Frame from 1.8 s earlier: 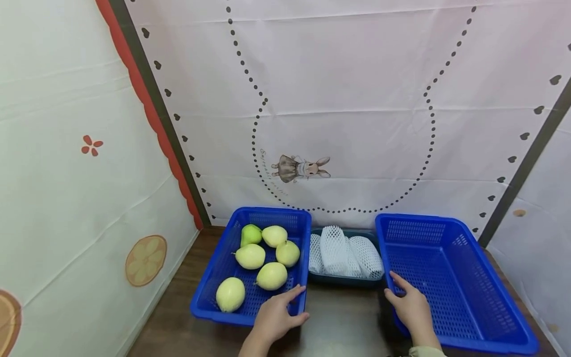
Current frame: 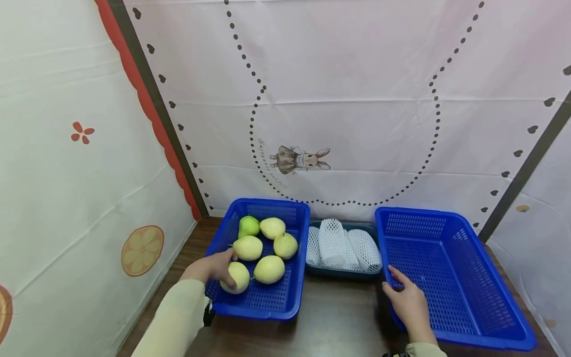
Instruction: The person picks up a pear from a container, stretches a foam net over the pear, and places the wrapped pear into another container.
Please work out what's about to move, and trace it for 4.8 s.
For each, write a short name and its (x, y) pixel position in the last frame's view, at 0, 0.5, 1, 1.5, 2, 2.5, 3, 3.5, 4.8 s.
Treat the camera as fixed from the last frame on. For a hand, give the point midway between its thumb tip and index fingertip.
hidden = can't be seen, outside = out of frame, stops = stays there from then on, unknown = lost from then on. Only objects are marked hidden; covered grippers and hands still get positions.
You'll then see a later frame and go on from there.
yellow pear: (236, 278) (240, 266) (253, 263) (275, 257) (309, 263) (316, 267) (319, 269) (335, 271) (338, 286)
left hand: (226, 272) (235, 262) (245, 255) (265, 249) (300, 255) (307, 260) (311, 262) (326, 264) (330, 281)

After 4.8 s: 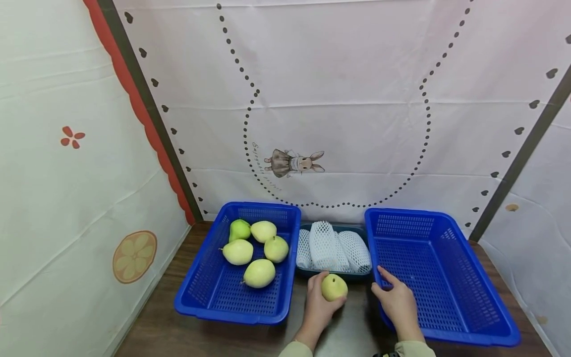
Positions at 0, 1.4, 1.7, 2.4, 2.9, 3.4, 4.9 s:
white foam net sleeve: (323, 245) (323, 245) (323, 245) (323, 245) (323, 245) (321, 242) (301, 271)
left hand: (326, 283) (326, 286) (322, 288) (281, 267) (282, 267) (282, 267) (289, 266)
right hand: (365, 274) (365, 273) (365, 274) (364, 274) (320, 235) (315, 238) (299, 266)

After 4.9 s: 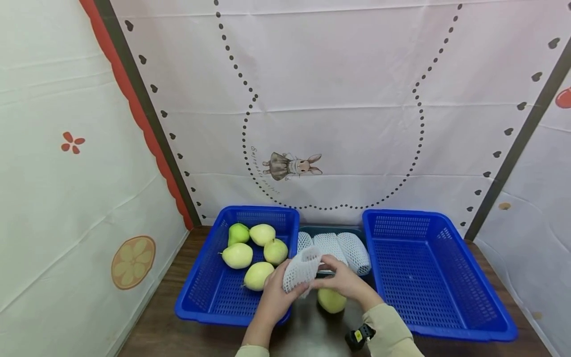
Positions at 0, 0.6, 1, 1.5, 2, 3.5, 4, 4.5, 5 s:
yellow pear: (332, 298) (332, 298) (332, 298) (332, 298) (331, 296) (313, 294) (310, 287) (308, 285) (308, 279)
white foam net sleeve: (302, 270) (307, 270) (307, 266) (291, 266) (288, 264) (285, 256) (294, 260) (303, 263) (303, 261)
left hand: (289, 268) (277, 265) (286, 269) (279, 266) (276, 265) (276, 258) (283, 259) (290, 262) (294, 264)
right hand: (299, 267) (321, 250) (310, 253) (297, 255) (316, 278) (305, 285) (305, 279) (304, 270) (305, 270)

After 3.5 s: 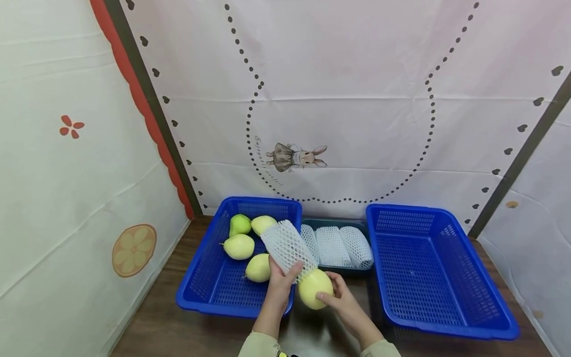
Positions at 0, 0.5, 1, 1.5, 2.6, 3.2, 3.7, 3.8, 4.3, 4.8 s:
yellow pear: (315, 289) (313, 282) (311, 280) (311, 273) (312, 264) (313, 262) (311, 261) (312, 261) (317, 258) (395, 214)
white foam net sleeve: (288, 250) (297, 254) (306, 258) (306, 256) (309, 257) (312, 256) (311, 257) (312, 257) (317, 254) (397, 212)
left hand: (279, 251) (285, 253) (293, 256) stops
right hand: (307, 279) (307, 274) (307, 265) (308, 265) (315, 257) (318, 259) (325, 259) (323, 254) (309, 251) (378, 214)

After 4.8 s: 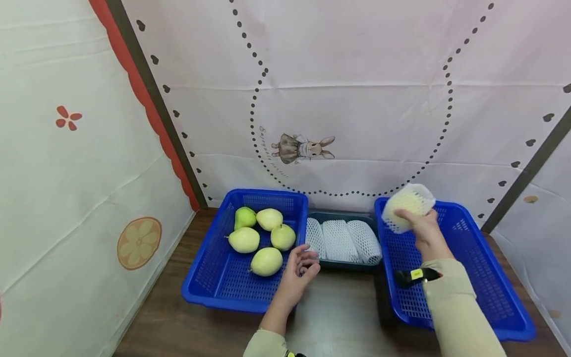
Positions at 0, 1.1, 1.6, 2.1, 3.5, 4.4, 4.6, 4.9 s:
yellow pear: (406, 210) (400, 231) stops
white foam net sleeve: (408, 207) (400, 229) stops
yellow pear: (267, 262) (267, 262) (267, 262) (267, 262) (271, 265) (295, 234) (303, 237) (320, 241)
left hand: (302, 254) (302, 254) (303, 256) (295, 247) (261, 262) (285, 230) (293, 232) (308, 236)
right hand: (388, 209) (392, 233) (396, 241) (373, 256) stops

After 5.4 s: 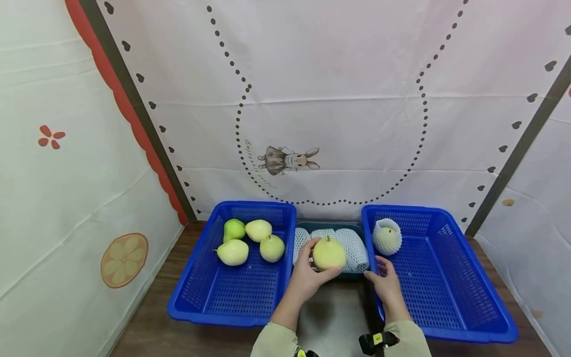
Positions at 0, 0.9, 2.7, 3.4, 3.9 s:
yellow pear: (329, 255) (332, 292) (333, 300) stops
white foam net sleeve: (355, 249) (355, 249) (348, 245) (348, 219) (325, 252)
left hand: (317, 250) (321, 288) (278, 273) (279, 267) (290, 266)
right hand: (360, 262) (360, 263) (347, 247) (347, 225) unknown

